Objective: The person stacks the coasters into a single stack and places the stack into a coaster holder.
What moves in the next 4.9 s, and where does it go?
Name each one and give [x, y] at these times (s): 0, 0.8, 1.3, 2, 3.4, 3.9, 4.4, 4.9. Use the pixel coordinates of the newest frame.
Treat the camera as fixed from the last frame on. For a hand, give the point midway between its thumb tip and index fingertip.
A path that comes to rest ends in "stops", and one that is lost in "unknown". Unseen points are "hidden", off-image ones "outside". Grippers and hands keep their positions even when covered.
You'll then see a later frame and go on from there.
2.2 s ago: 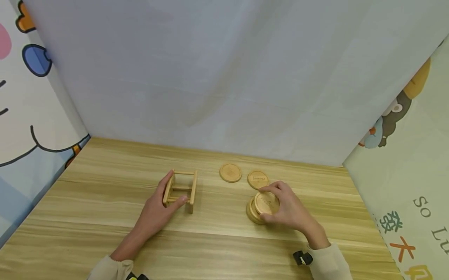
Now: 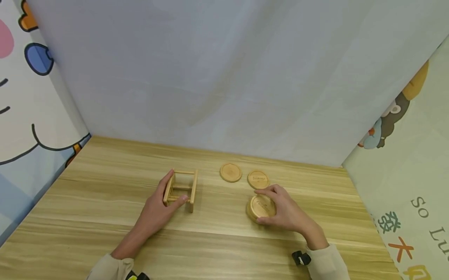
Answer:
right hand: [251, 201] [261, 179] [263, 174] [261, 172] [252, 175] stops

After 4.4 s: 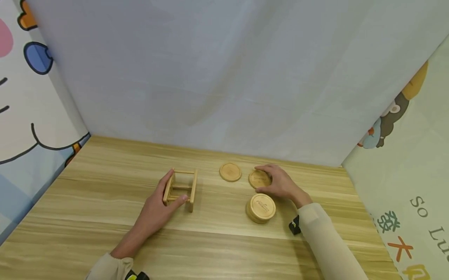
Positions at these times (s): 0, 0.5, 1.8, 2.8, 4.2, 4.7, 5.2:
round wooden coaster: [260, 180] [262, 180] [268, 181] [271, 185] [268, 198] [265, 202] [264, 203]
right hand: [251, 176] [252, 177] [258, 176] [261, 181] [257, 195] [255, 199] [253, 200]

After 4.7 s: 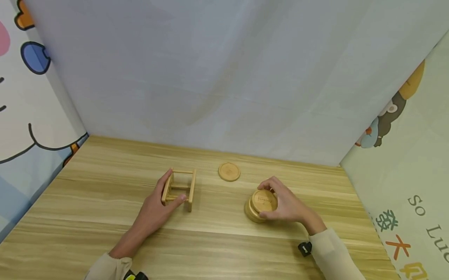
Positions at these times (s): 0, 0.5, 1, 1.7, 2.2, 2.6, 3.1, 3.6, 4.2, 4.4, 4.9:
right hand: [254, 198] [252, 199] [252, 201] [252, 202] [252, 202] [250, 197] [241, 188] [235, 186] [231, 178] [229, 177] [223, 173]

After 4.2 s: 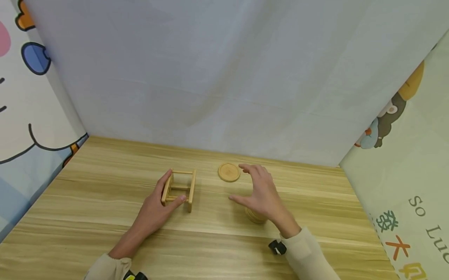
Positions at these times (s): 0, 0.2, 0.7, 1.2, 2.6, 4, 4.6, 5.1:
right hand: [231, 179] [229, 178] [223, 174] [221, 170] [225, 163] [224, 167] [223, 170] [220, 171]

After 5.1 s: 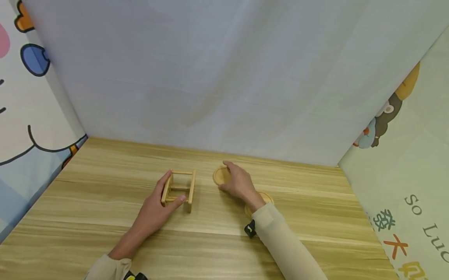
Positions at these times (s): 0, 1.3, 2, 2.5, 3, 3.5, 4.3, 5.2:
round wooden coaster: [224, 177] [225, 174] [224, 173] [225, 174] [225, 175] [229, 178] [237, 183] [248, 189]
right hand: [219, 172] [220, 170] [219, 169] [220, 169] [219, 172] [223, 173] [230, 179] [241, 184]

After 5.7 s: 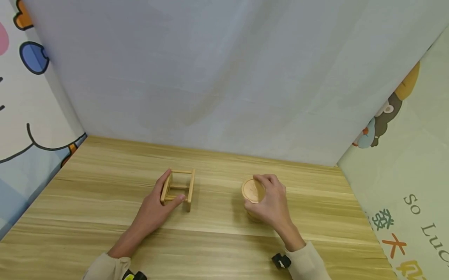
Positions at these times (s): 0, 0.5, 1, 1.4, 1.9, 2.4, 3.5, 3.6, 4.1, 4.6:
round wooden coaster: [254, 191] [260, 195] [263, 198] [262, 200] stops
right hand: [246, 186] [251, 189] [253, 192] [253, 194] [252, 195] [252, 195] [252, 195] [252, 195] [256, 200] [256, 203]

